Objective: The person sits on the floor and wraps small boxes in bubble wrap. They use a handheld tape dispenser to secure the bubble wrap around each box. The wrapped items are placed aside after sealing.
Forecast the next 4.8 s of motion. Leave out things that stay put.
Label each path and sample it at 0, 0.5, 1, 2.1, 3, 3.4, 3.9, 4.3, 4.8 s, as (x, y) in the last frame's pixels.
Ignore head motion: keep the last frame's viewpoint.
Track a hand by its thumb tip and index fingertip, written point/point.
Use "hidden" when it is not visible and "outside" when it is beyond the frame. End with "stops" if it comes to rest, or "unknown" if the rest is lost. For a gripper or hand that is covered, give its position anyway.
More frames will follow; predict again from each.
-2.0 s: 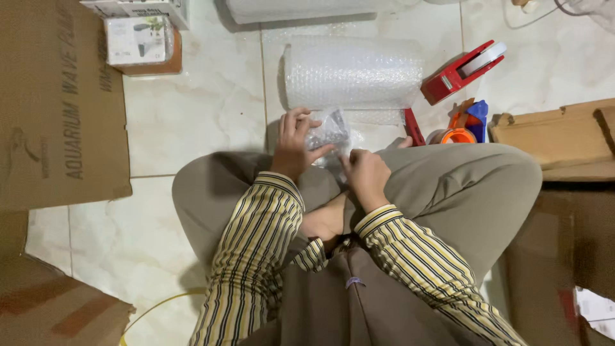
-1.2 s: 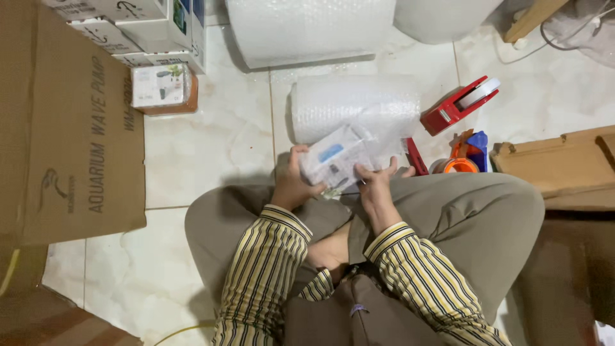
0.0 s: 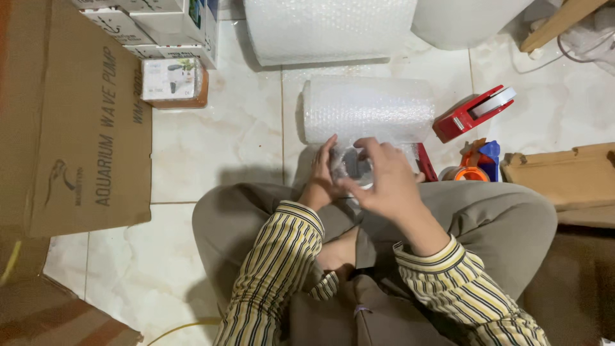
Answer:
small box wrapped in bubble wrap: (352, 166) (345, 160) (339, 147) (346, 162) (344, 169) (348, 170) stops
small bubble wrap roll: (368, 111) (368, 111) (368, 111) (368, 111) (368, 111) (368, 111) (368, 111) (372, 83) (374, 90)
left hand: (357, 191)/(333, 138) (348, 170)/(314, 142) (330, 152)/(315, 134) (342, 158)/(339, 156) (340, 167)/(341, 164) (355, 189)/(355, 160) (346, 185)/(350, 172) (345, 190)/(351, 175) (355, 192)/(352, 175)
right hand: (341, 185)/(356, 148) (402, 138)/(427, 120) (351, 152)/(364, 127) (358, 156)/(371, 141) (352, 164)/(355, 160) (353, 162)/(353, 162) (365, 159)/(359, 131) (362, 130)/(354, 104) (462, 114)/(458, 120)

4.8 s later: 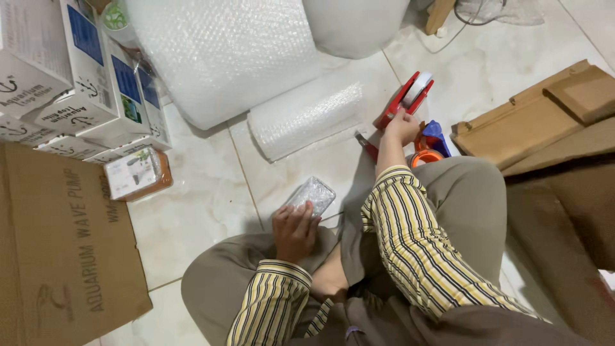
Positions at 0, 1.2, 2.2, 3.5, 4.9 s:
small box wrapped in bubble wrap: (310, 199) (307, 201) (315, 203) (309, 206) (249, 193)
orange and blue handheld tape dispenser: (429, 145) (429, 145) (429, 145) (327, 200) (296, 198)
left hand: (321, 217)/(312, 204) (319, 217)/(305, 209) (324, 209)/(306, 193) (336, 229)/(307, 168) (250, 204)/(247, 171)
right hand: (401, 108)/(401, 114) (309, 203)/(329, 205) (445, 162)/(455, 139) (348, 223)/(316, 196) (312, 218)/(287, 190)

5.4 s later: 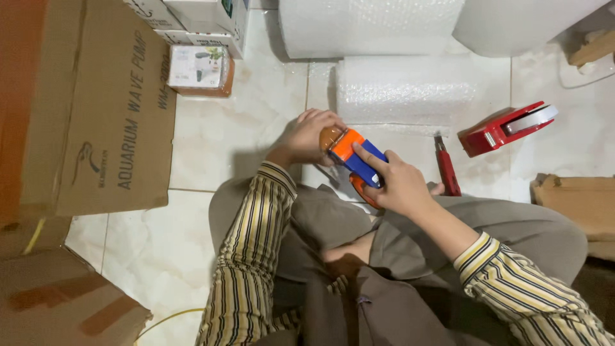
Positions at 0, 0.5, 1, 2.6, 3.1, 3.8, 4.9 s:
small box wrapped in bubble wrap: (330, 142) (304, 137) (323, 139) (269, 111) (198, 72) (185, 51) (185, 51)
small bubble wrap roll: (404, 91) (404, 91) (404, 91) (404, 91) (404, 91) (404, 91) (378, 137)
orange and blue handheld tape dispenser: (359, 163) (350, 173) (366, 164) (569, 150) (521, 182) stops
left hand: (330, 167)/(342, 130) (284, 140)/(308, 106) (324, 162)/(335, 124) (261, 123)/(236, 98) (152, 79)/(182, 91) (347, 112)/(350, 107) (386, 194)/(373, 183)
right hand: (365, 190)/(356, 146) (353, 198)/(344, 163) (371, 192)/(358, 148) (571, 176)/(597, 131) unknown

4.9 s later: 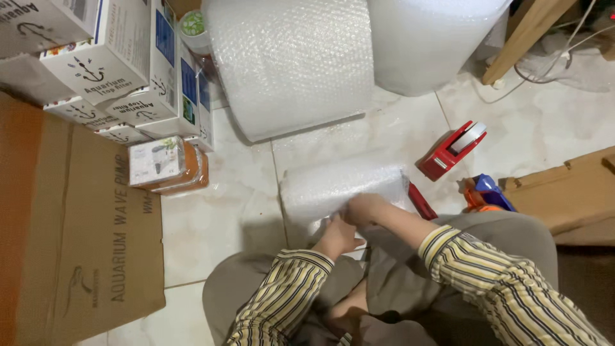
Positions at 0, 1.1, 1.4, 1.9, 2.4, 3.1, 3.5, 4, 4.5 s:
small bubble wrap roll: (343, 190) (335, 141) (334, 149) (331, 147) stops
small white and black product box: hidden hidden outside outside outside (470, 188) (349, 195) stops
left hand: (366, 241)/(352, 232) (358, 241)/(362, 233) (363, 249)/(368, 241) unknown
right hand: (349, 217)/(348, 209) (406, 173)/(392, 160) outside outside outside (499, 200)/(513, 165) (365, 189)/(372, 180) (359, 190)/(372, 176) (362, 105)/(383, 91)

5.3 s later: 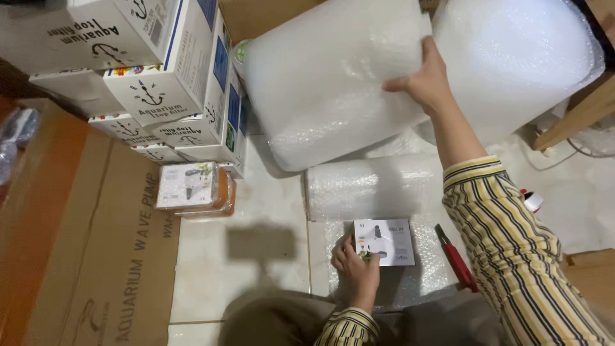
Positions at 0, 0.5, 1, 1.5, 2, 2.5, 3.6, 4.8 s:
small bubble wrap roll: (373, 188) (373, 188) (373, 188) (373, 188) (373, 188) (363, 159) (361, 173) (367, 186)
small white and black product box: (383, 242) (383, 244) (381, 243) (381, 243) (383, 247) (383, 241) (387, 215) (387, 258)
large bubble wrap roll: (336, 82) (356, 66) (352, 67) (349, 69) (349, 139) stops
left hand: (375, 255)/(351, 239) (375, 255)/(352, 240) (374, 255)/(351, 239) (376, 251)/(351, 241) (376, 256)/(351, 237) (374, 255)/(350, 237) (365, 237)/(346, 211) (375, 288)/(376, 291)
right hand: (385, 87)/(411, 53) (377, 65)/(373, 9) unknown

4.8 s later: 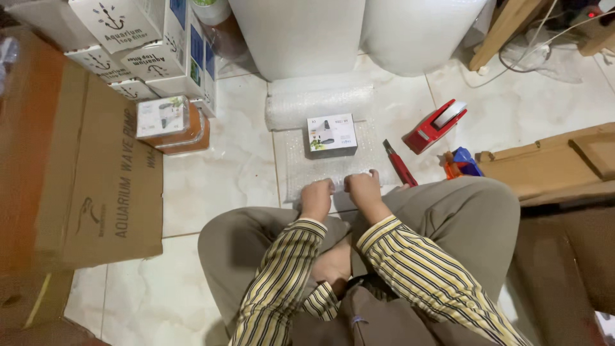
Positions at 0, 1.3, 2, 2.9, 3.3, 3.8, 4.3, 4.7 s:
small bubble wrap roll: (319, 104) (311, 108) (305, 85) (308, 84) (310, 86) (308, 80) (311, 90) (311, 91)
small white and black product box: (332, 135) (332, 135) (332, 135) (325, 151) (327, 156) (332, 159) stops
left hand: (330, 189)/(332, 192) (330, 160)/(326, 158) (341, 191)/(339, 187) (346, 224)/(347, 228) (351, 229)/(350, 233) (328, 144)/(328, 148) stops
right hand: (353, 189)/(349, 192) (331, 131)/(319, 116) (334, 161)/(319, 139) (341, 177)/(315, 150) (341, 179)/(316, 150) (332, 150)/(338, 143) (347, 145)/(346, 142) (368, 141)/(364, 137)

